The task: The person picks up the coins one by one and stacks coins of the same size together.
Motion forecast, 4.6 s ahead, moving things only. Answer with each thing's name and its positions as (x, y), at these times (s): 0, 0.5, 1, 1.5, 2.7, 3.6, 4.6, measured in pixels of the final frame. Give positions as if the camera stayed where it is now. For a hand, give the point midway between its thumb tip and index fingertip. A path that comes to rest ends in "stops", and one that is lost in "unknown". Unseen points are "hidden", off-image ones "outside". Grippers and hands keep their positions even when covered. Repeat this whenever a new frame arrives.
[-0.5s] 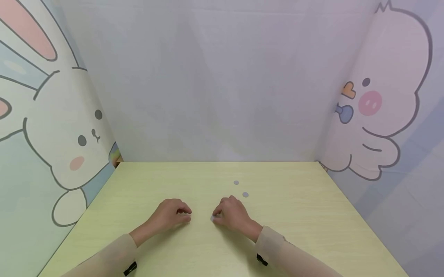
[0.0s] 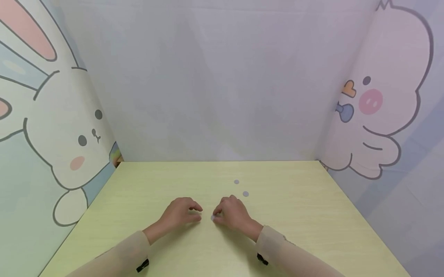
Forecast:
left hand: (200, 218) (207, 221) (210, 222) stops
right hand: (213, 221) (214, 220) (214, 220) (214, 221) (213, 220) (228, 203) (240, 183)

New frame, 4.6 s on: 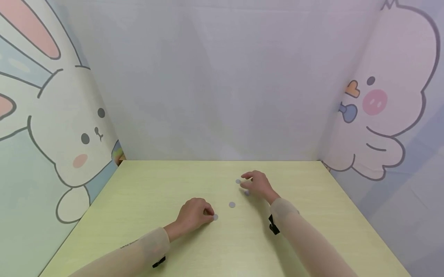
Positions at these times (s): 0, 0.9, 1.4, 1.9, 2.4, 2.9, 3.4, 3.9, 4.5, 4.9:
small silver coin: (238, 182) (238, 182) (237, 181) (238, 181) (238, 181) (237, 184) (235, 186) (229, 195) (221, 206) (216, 213)
right hand: (242, 183) (239, 183) (238, 183) (238, 183) (238, 184) (238, 186) (235, 189) (229, 198) (222, 210) (218, 216)

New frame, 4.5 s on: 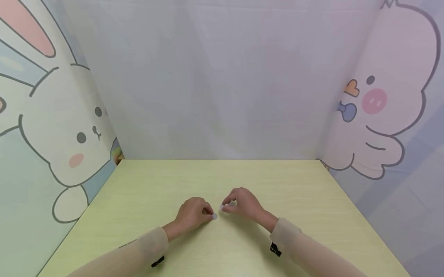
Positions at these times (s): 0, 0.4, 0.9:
small silver coin: (222, 206) (217, 214) (217, 216)
right hand: (222, 210) (218, 217) (217, 219)

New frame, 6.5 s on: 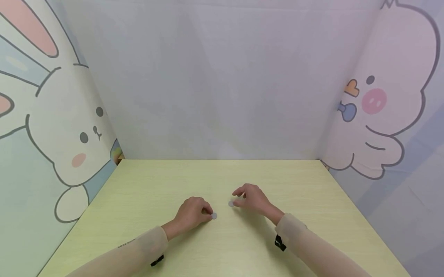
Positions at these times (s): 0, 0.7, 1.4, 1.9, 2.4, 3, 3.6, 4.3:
large silver coin: (231, 203) (231, 203) (232, 204) (233, 206) (234, 210) (235, 214) stops
right hand: (233, 202) (232, 205) (232, 207) (233, 210) (233, 214) (235, 217) stops

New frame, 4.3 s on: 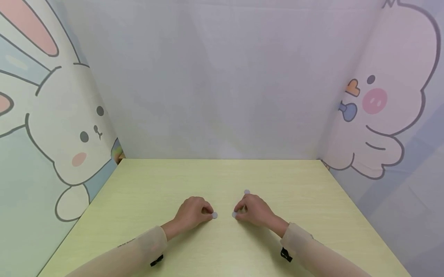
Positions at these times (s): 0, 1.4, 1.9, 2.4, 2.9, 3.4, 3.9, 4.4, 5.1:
left hand: (214, 219) (230, 218) (234, 217) stops
right hand: (235, 217) (236, 218) (235, 217) (236, 217) (236, 218) (241, 211) (249, 197) (250, 194) (248, 193)

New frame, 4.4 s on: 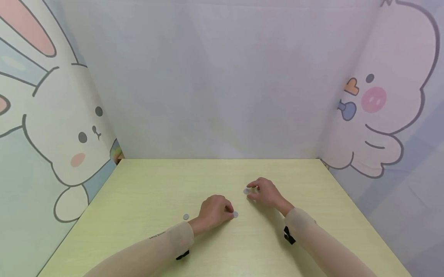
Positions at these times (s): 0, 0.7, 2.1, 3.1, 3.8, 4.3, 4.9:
large silver coin: (246, 192) (246, 192) (245, 193) (236, 210) (234, 214) stops
right hand: (248, 194) (246, 193) (246, 196) (239, 213) (235, 217) stops

